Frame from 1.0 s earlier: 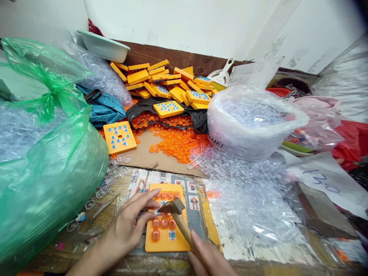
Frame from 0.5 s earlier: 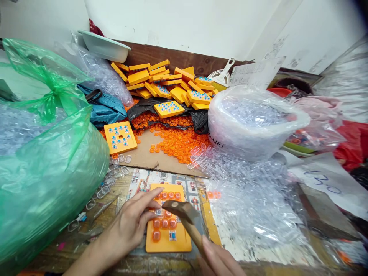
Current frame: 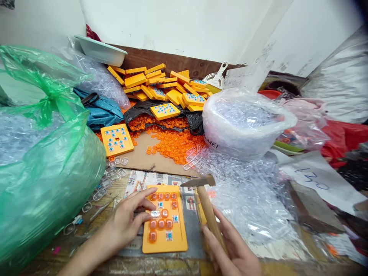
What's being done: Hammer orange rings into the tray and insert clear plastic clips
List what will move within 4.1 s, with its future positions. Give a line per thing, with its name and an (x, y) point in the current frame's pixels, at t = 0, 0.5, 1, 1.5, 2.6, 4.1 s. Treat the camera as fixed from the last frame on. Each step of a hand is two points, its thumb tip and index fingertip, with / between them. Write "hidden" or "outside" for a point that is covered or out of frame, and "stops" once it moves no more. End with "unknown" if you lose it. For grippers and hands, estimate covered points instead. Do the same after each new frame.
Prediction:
wooden-handled hammer: (210, 221) (195, 214) (181, 183) stops
yellow tray with orange rings: (164, 219) (169, 222) (164, 221) (165, 225) (174, 226) (170, 217)
left hand: (148, 211)/(156, 191) (154, 209)/(145, 191) (170, 220)/(160, 200) (162, 229)/(162, 203) unknown
right hand: (209, 229)/(210, 210) (186, 209)/(181, 191) (204, 192)/(194, 185) (180, 213)/(174, 210) (184, 212)/(191, 183) (192, 236)/(189, 235)

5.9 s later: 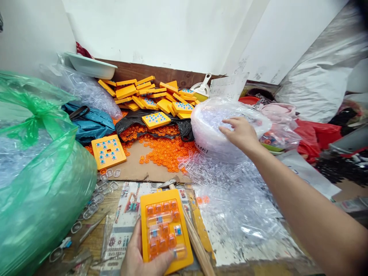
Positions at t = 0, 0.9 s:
right hand: (221, 124)/(223, 121) (229, 113)/(231, 109)

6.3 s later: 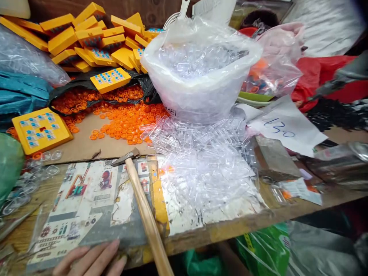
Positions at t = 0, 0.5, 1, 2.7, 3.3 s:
wooden-handled hammer: (145, 211) (145, 211) (145, 211) (148, 198) (142, 196)

